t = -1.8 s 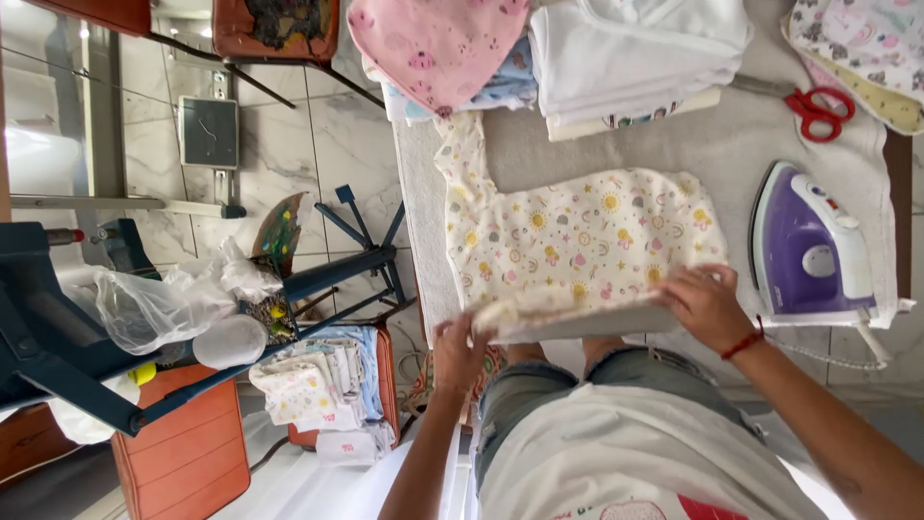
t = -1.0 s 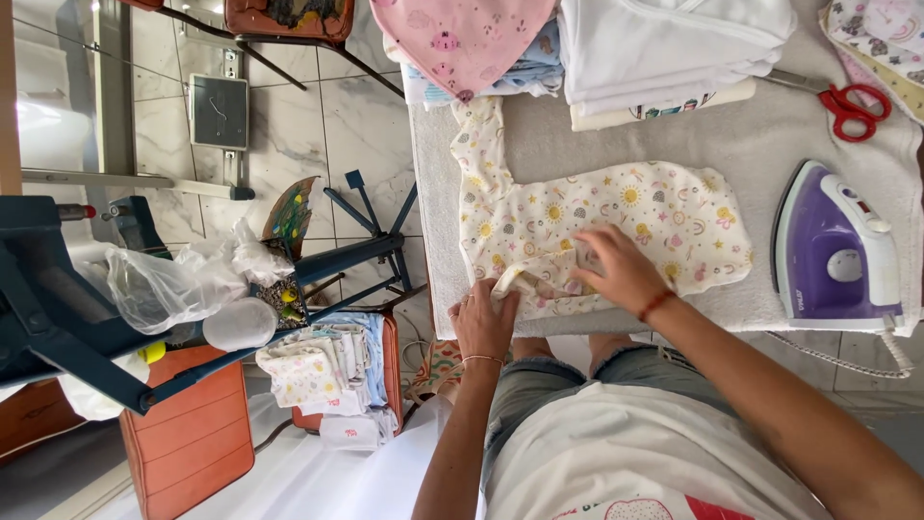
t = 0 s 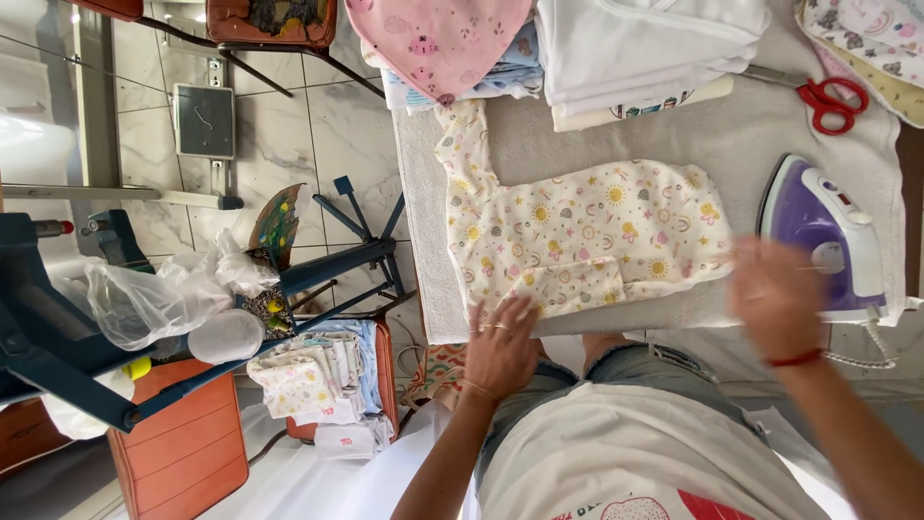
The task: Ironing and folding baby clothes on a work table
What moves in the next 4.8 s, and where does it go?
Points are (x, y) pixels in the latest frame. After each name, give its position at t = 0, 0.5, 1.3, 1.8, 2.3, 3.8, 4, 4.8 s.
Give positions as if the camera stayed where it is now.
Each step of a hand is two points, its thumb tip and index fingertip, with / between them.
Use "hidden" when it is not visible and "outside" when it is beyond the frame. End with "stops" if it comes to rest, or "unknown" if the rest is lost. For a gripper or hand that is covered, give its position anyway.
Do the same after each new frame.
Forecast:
cream patterned baby onesie: (580, 238) (561, 237) (561, 237) (561, 237) (561, 237) (593, 256) stops
purple and white iron: (823, 240) (781, 247) (569, 286) (580, 275) (741, 236) (835, 238) stops
left hand: (536, 340)/(539, 305) (579, 337)/(585, 289) (483, 313)/(468, 324) (482, 313)/(468, 322) (477, 302)/(462, 306) (527, 281)/(520, 259) (534, 278)/(538, 259) (514, 239)/(500, 239)
right hand: (748, 259)/(734, 253) (774, 250)/(803, 204) (552, 314)/(530, 277) (561, 286)/(564, 249) (729, 225)/(756, 185) (574, 240)/(572, 210) (564, 254)/(561, 222) (606, 233)/(619, 203)

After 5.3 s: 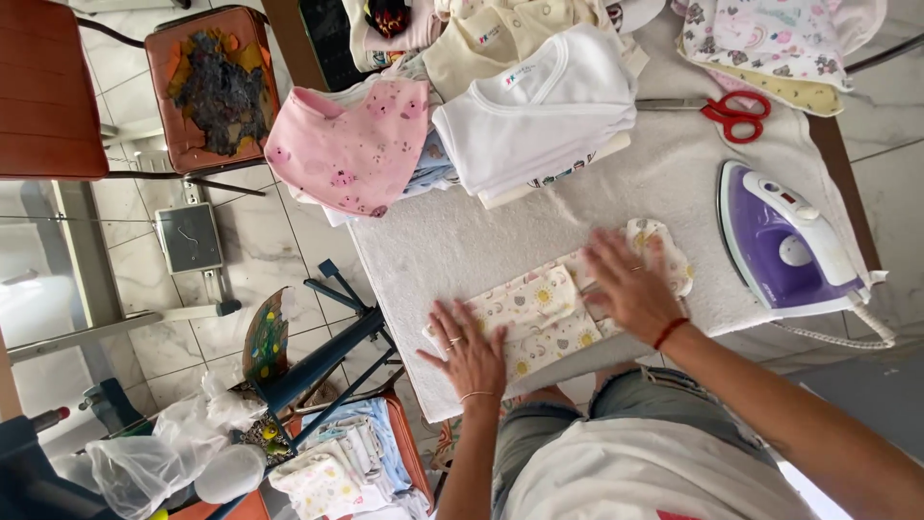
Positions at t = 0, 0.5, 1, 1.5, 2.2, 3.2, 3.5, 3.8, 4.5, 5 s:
cream patterned baby onesie: (556, 306) (554, 315) (472, 345) (466, 356) (467, 349) (474, 362) (439, 449) outside outside (300, 493)
left hand: (500, 326)/(458, 302) (567, 327)/(542, 286) (459, 366)/(438, 350) (423, 347)/(418, 351) (420, 325)/(413, 328) (491, 364)/(453, 340) (420, 428)/(446, 398) outside outside (313, 508)/(325, 506)
right hand: (582, 294)/(582, 246) (621, 264)/(646, 251) (483, 376)/(480, 357) (477, 333)/(465, 301) (483, 357)/(473, 304) (499, 351)/(509, 325) outside outside/(367, 510) outside (296, 488)/(287, 477)

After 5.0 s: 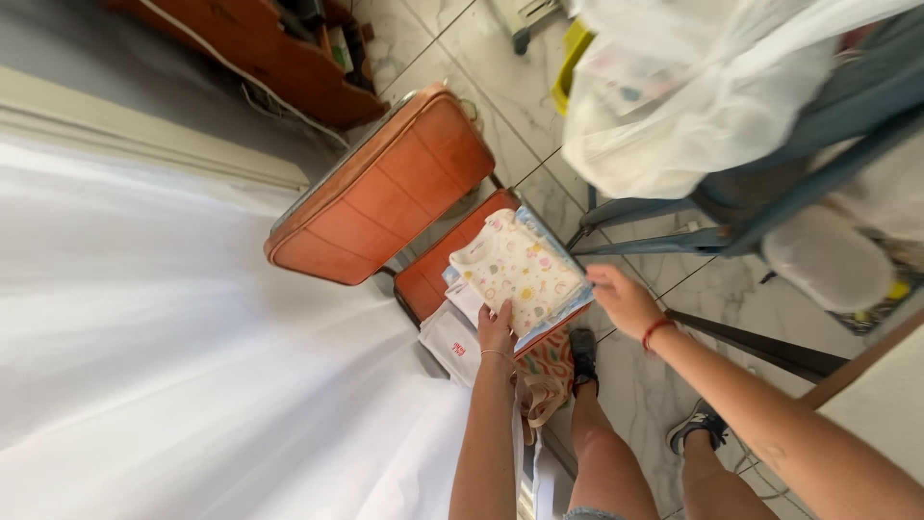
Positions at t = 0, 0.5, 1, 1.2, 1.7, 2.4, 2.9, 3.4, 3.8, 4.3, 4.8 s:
left hand: (509, 299)/(490, 301) (539, 312)/(501, 316) (860, 465)/(792, 399) outside/(862, 411) outside unknown
right hand: (594, 293)/(584, 270) (796, 457)/(773, 430) outside outside unknown

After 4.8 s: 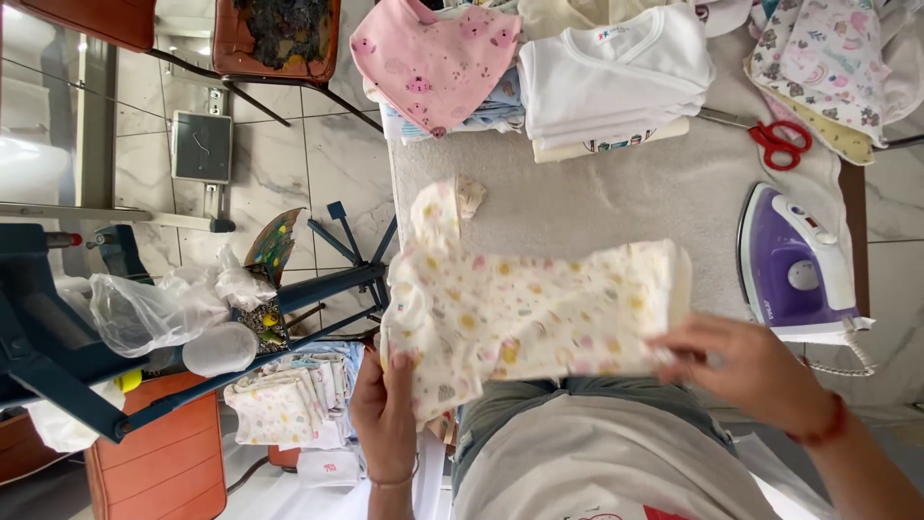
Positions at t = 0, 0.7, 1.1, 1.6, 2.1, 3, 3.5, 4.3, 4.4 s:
cream patterned baby onesie: (527, 315) (562, 251) (565, 251) (571, 282) (565, 278) (567, 276) (560, 276) (558, 262) (562, 262)
left hand: (403, 358)/(396, 393) (283, 212)/(302, 227) (430, 330)/(433, 342) (475, 356)/(462, 367) (445, 296)/(433, 303) (457, 203)/(449, 207) (450, 207)/(440, 212) (452, 192)/(442, 188) (467, 210)/(460, 195)
right hand: (660, 376)/(651, 341) (785, 279)/(787, 249) (698, 314)/(683, 303) (678, 337)/(663, 328) (662, 224)/(665, 222) (629, 214)/(631, 211) (619, 208)/(625, 199) (619, 196)/(630, 189) (625, 194)/(635, 185)

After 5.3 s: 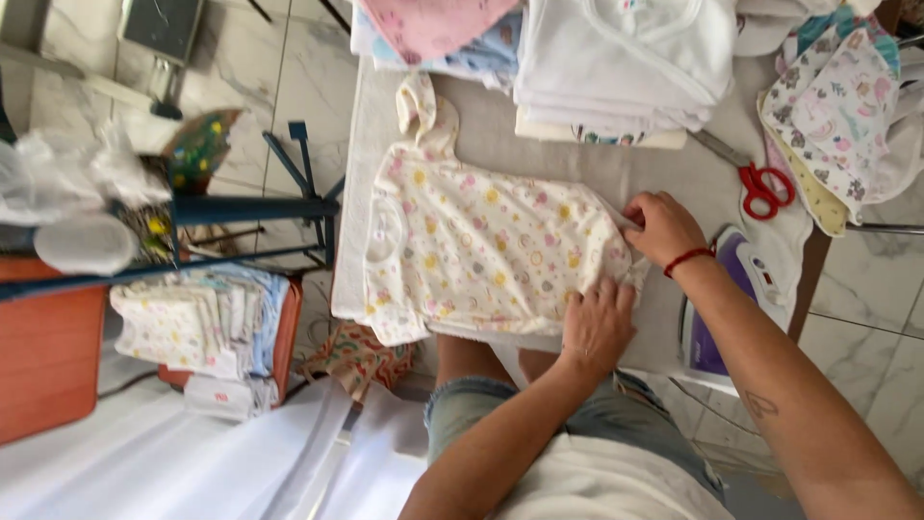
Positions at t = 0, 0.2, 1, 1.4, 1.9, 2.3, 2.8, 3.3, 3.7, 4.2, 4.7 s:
purple and white iron: (729, 306) (729, 306) (729, 306) (729, 306) (729, 306) (645, 286) (461, 226) (560, 281) (543, 322) (505, 326) (415, 299)
left hand: (631, 324)/(622, 299) (634, 323)/(625, 299) (592, 289)/(581, 253) (602, 304)/(592, 237) (601, 324)/(622, 282) (375, 292)/(364, 278) (356, 300)/(335, 298) (347, 305)/(325, 301) (356, 325)/(347, 333) (345, 322)/(348, 330) (348, 319)/(351, 331)
right hand: (626, 234)/(629, 218) (637, 226)/(643, 218) (570, 234)/(579, 224) (598, 206)/(609, 199) (753, 299)/(798, 302) (634, 289)/(652, 246) (430, 228)/(430, 192) (548, 298)/(546, 251) (529, 354)/(500, 327) (483, 355)/(461, 319) (384, 326)/(369, 289)

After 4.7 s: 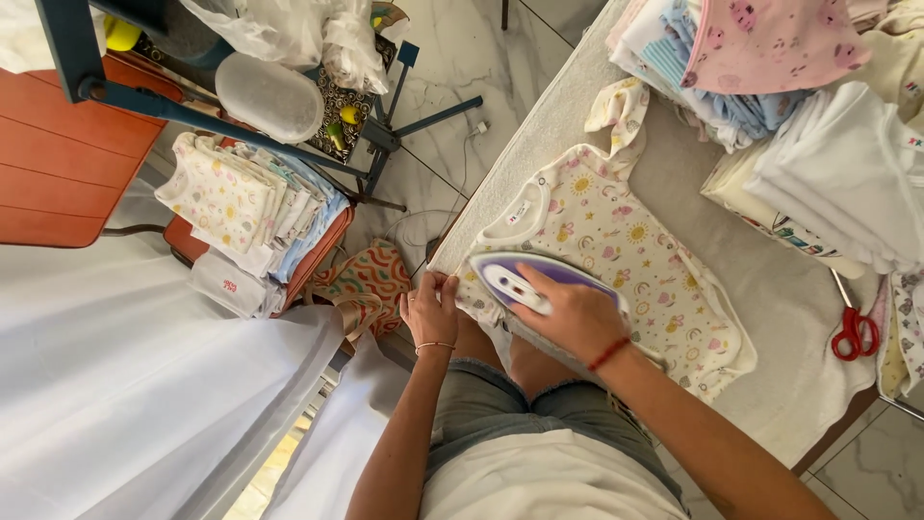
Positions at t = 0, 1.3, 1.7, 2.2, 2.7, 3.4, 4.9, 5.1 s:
cream patterned baby onesie: (606, 263) (603, 258) (597, 282) (595, 274) (599, 270) (608, 285) (647, 309) (651, 319)
purple and white iron: (546, 292) (611, 293) (602, 224) (709, 313) (696, 341) (654, 357) (792, 434) (823, 440)
left hand: (454, 276)/(446, 287) (456, 280)/(452, 290) (453, 281)/(451, 292) (454, 283)/(448, 294) (454, 284)/(448, 296) (462, 291)/(455, 295) (588, 194)/(554, 159) (637, 186)/(608, 184)
right hand: (522, 309)/(520, 266) (591, 306)/(595, 268) (586, 224)/(603, 193) (707, 301)/(726, 278) (674, 366)/(667, 322) (632, 367)/(641, 328) (803, 413)/(819, 403) (824, 422)/(863, 412)

